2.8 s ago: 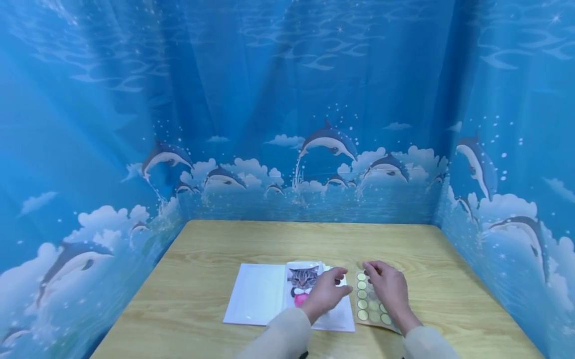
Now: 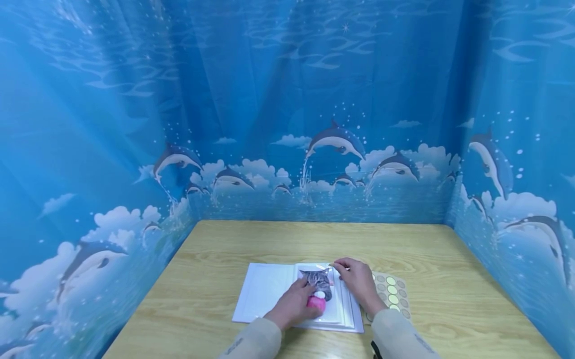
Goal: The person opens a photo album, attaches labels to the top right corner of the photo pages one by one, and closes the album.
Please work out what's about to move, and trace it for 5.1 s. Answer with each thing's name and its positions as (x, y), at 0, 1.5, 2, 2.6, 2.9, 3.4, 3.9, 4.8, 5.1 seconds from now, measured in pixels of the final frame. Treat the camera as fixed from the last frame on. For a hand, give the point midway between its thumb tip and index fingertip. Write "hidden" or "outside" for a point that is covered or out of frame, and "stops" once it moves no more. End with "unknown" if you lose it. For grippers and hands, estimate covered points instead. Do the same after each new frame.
right hand: (333, 265) (324, 265) (328, 260) (324, 271) (325, 272) (327, 264) (325, 270) (322, 268) (319, 276)

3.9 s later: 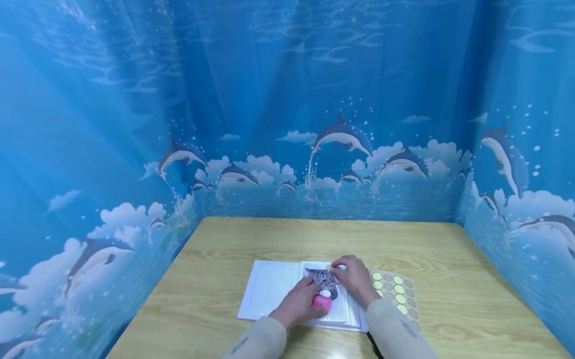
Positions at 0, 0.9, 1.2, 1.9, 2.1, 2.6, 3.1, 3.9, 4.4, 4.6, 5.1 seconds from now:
right hand: (331, 269) (328, 267) (324, 275) (326, 281) (327, 276) (326, 276) (328, 276) (326, 277) (325, 279) (328, 280) (340, 280)

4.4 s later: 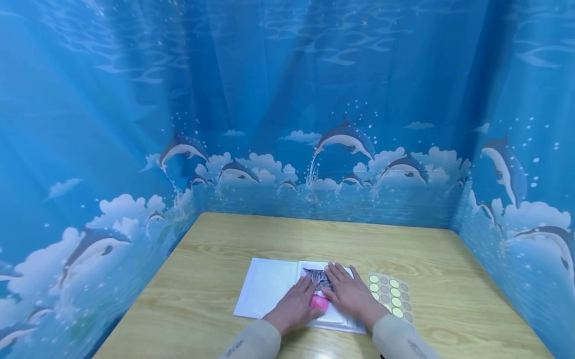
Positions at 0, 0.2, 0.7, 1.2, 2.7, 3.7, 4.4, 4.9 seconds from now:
album page with cat photo: (320, 291) (320, 291) (320, 291) (320, 291) (319, 290) (313, 283) (290, 281) (278, 280)
right hand: (324, 279) (326, 280) (338, 280) (340, 282) (338, 284) stops

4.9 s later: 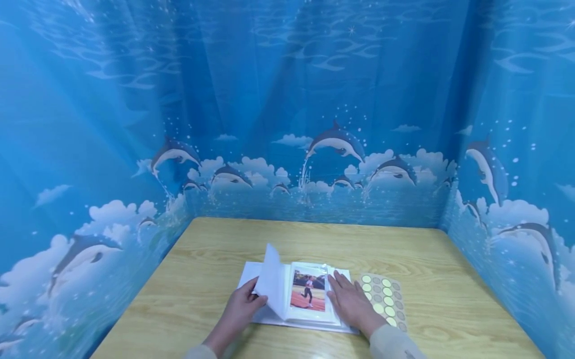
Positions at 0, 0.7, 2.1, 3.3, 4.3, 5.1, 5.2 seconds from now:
album page with cat photo: (271, 282) (266, 286) (264, 291) stops
left hand: (264, 289) (249, 295) (237, 297) (278, 282) (314, 295) stops

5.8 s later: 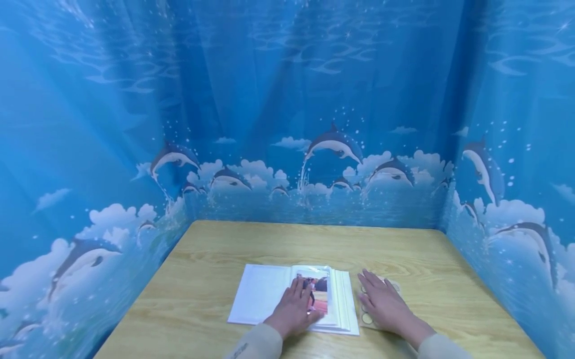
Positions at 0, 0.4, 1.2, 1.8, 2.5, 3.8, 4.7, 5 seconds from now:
sheet of round gold stickers: (379, 302) (379, 302) (379, 302) (380, 302) (382, 294) (378, 279) (370, 277) (370, 276)
right hand: (358, 285) (367, 297) (385, 319) (384, 315) (383, 308) (389, 287) (381, 291) (378, 289)

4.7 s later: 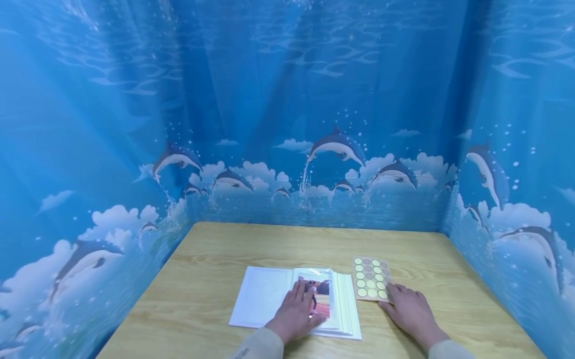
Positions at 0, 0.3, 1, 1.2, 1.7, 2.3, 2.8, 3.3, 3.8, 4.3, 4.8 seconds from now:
sheet of round gold stickers: (373, 280) (372, 280) (371, 276) (370, 275) (370, 275) (368, 274) (356, 267) (339, 271) (330, 276) (328, 271) (328, 271)
right hand: (384, 295) (381, 292) (380, 291) (382, 289) (387, 283) (388, 277) (378, 269) (361, 275) (353, 283) (350, 282) (332, 271)

